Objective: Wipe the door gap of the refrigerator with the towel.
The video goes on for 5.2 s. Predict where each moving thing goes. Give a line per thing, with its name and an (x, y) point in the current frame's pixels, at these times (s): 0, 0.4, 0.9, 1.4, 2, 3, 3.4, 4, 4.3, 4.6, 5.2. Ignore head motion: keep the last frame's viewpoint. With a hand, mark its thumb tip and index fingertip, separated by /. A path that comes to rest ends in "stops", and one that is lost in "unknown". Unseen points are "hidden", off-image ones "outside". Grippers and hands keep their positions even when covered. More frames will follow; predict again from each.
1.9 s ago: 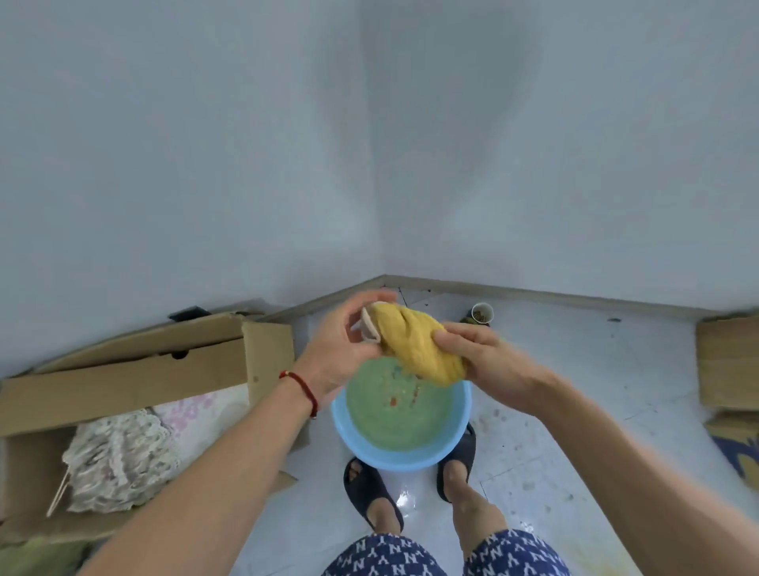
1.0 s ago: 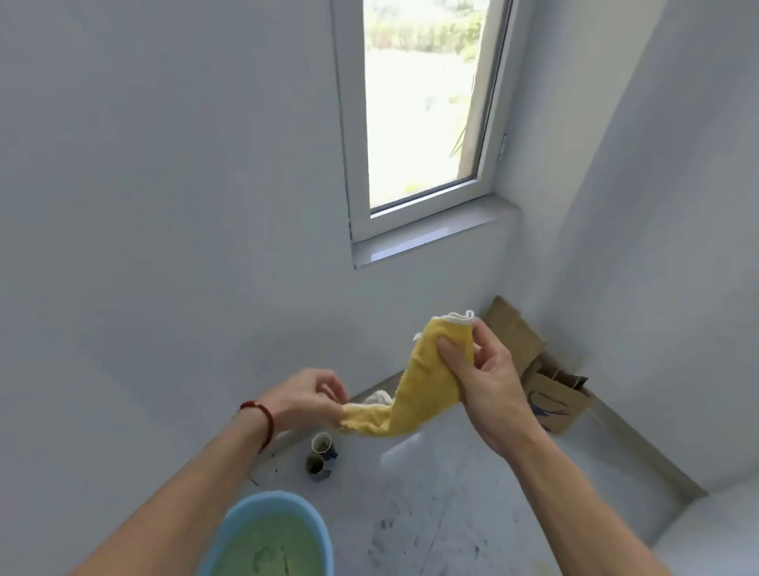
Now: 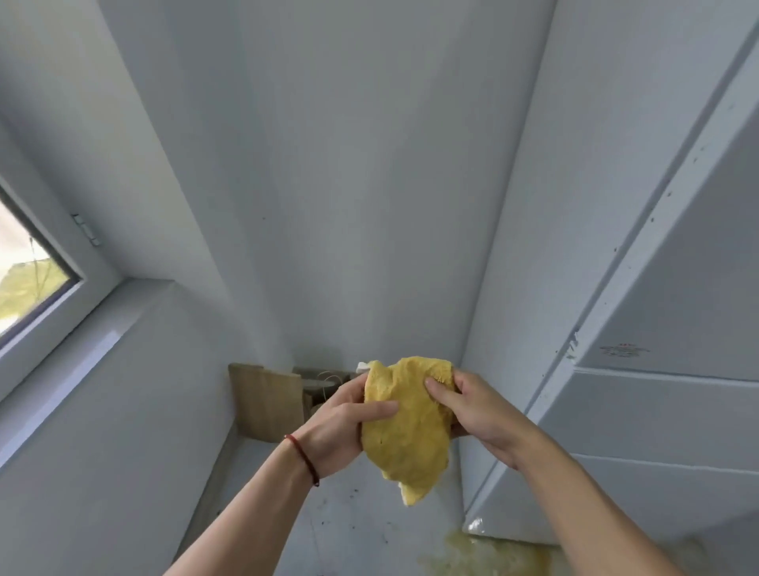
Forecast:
yellow towel: (408, 422) (403, 347) (422, 335) (466, 316) outside outside hidden outside outside outside (626, 276)
left hand: (398, 409)/(409, 386) (394, 333)/(393, 318) (413, 316)/(411, 280) (453, 300)/(462, 291) outside outside outside outside outside (588, 41)/(602, 20) (542, 177)/(553, 160)
right hand: (425, 374)/(413, 377) (431, 330)/(423, 334) (434, 340)/(452, 311) (495, 297)/(498, 301) outside outside unknown

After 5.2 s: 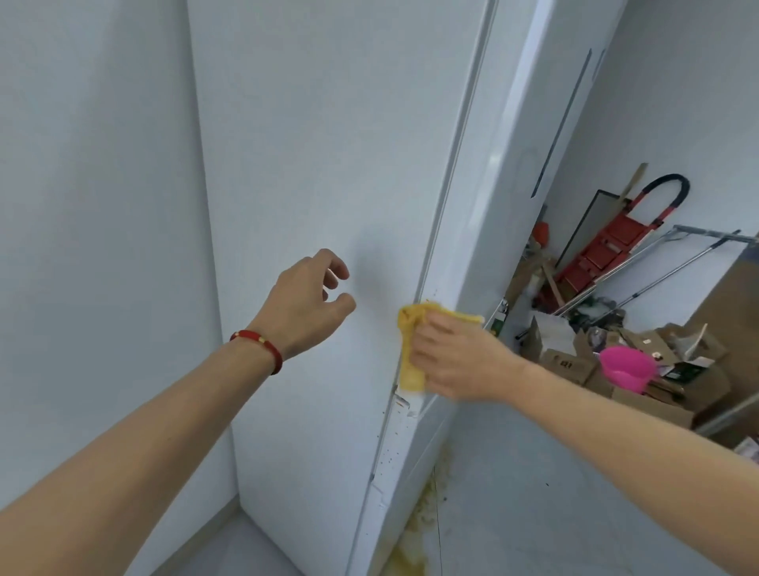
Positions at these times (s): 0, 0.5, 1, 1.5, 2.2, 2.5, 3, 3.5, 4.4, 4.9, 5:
yellow towel: (420, 338) (405, 405) (422, 322) (403, 389) (394, 436) (382, 468) (359, 542) (366, 531) outside (358, 555) (363, 534)
left hand: (348, 294)/(347, 277) (321, 334)/(324, 317) (348, 379)/(346, 359) (304, 509)/(294, 483) (323, 554)/(314, 531) (331, 551)/(316, 541) outside outside outside outside outside
right hand: (428, 362)/(437, 354) (420, 435)/(417, 423) (416, 358)/(410, 337) (430, 413)/(417, 404) (411, 452)/(401, 451) (397, 479)/(384, 470) (376, 561)/(378, 561) (382, 551)/(369, 536) outside outside/(364, 570) (377, 560)/(362, 545)

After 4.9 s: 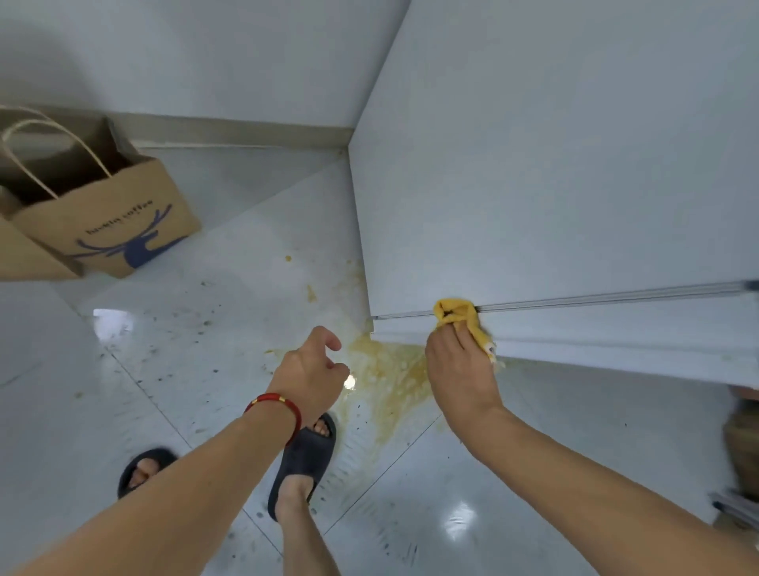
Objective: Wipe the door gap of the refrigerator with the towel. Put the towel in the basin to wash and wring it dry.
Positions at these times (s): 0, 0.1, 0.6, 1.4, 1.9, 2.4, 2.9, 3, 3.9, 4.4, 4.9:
yellow towel: (461, 321) (523, 321) (528, 327) (381, 320) (483, 320) hidden hidden hidden hidden hidden outside
left hand: (335, 363)/(338, 343) (349, 360)/(352, 336) (371, 371)/(377, 348) (328, 363)/(331, 353) (359, 384)/(371, 366) unknown
right hand: (455, 365)/(453, 339) (522, 377)/(501, 329) (519, 374)/(508, 325) (381, 353)/(385, 343) (478, 367)/(475, 355) unknown

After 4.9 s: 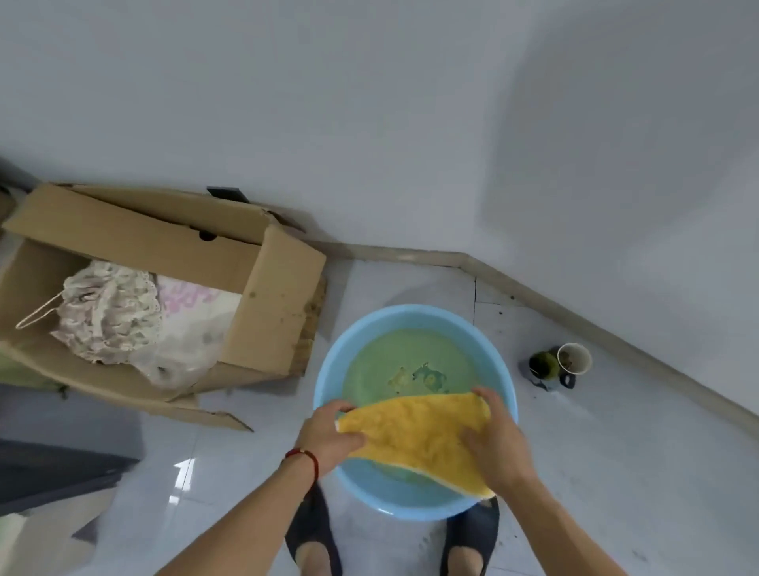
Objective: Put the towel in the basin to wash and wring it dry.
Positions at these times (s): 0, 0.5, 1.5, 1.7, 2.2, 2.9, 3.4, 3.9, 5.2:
yellow towel: (417, 437) (412, 394) (410, 394) (410, 406) (410, 394) (409, 393) (443, 391) (418, 407) (408, 413)
left hand: (370, 437)/(361, 408) (399, 387)/(385, 373) (395, 374)/(402, 395) (402, 377)/(400, 394) (394, 379)/(406, 405) (396, 374)/(404, 396) (445, 415)/(435, 417) (408, 455)/(405, 397) (380, 422)/(392, 411)
right hand: (467, 429)/(474, 386) (429, 389)/(445, 376) (404, 376)/(405, 388) (414, 372)/(426, 379) (401, 371)/(403, 387) (411, 373)/(406, 393) (466, 411)/(467, 360) (447, 418)/(439, 390) (396, 435)/(412, 411)

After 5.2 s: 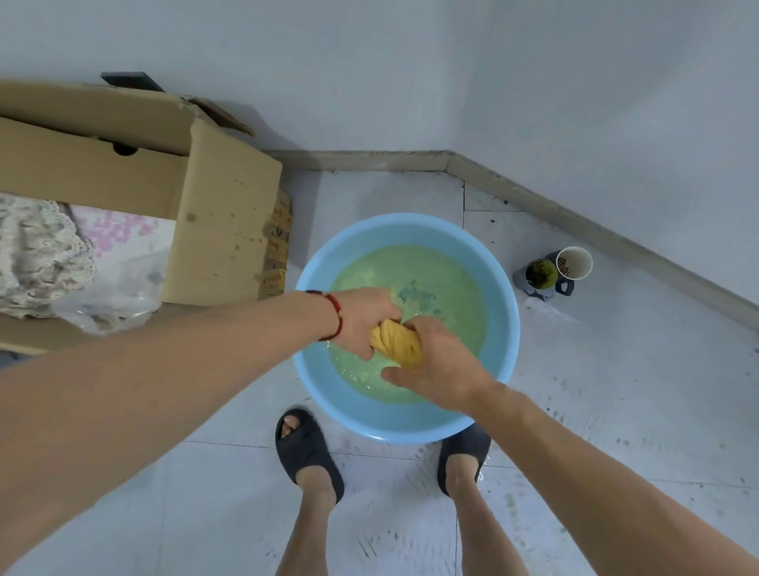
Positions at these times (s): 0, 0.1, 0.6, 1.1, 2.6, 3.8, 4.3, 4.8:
yellow towel: (397, 341) (402, 357) (387, 367) (403, 367) (409, 363) hidden hidden hidden
left hand: (365, 354)/(378, 340) (366, 329)/(393, 326) (367, 345)/(369, 346) (376, 370)/(376, 367) (409, 400)/(399, 388) unknown
right hand: (386, 367)/(402, 338) (412, 320)/(401, 338) (379, 387)/(385, 389) (395, 390)/(408, 377) (418, 363)/(414, 342) unknown

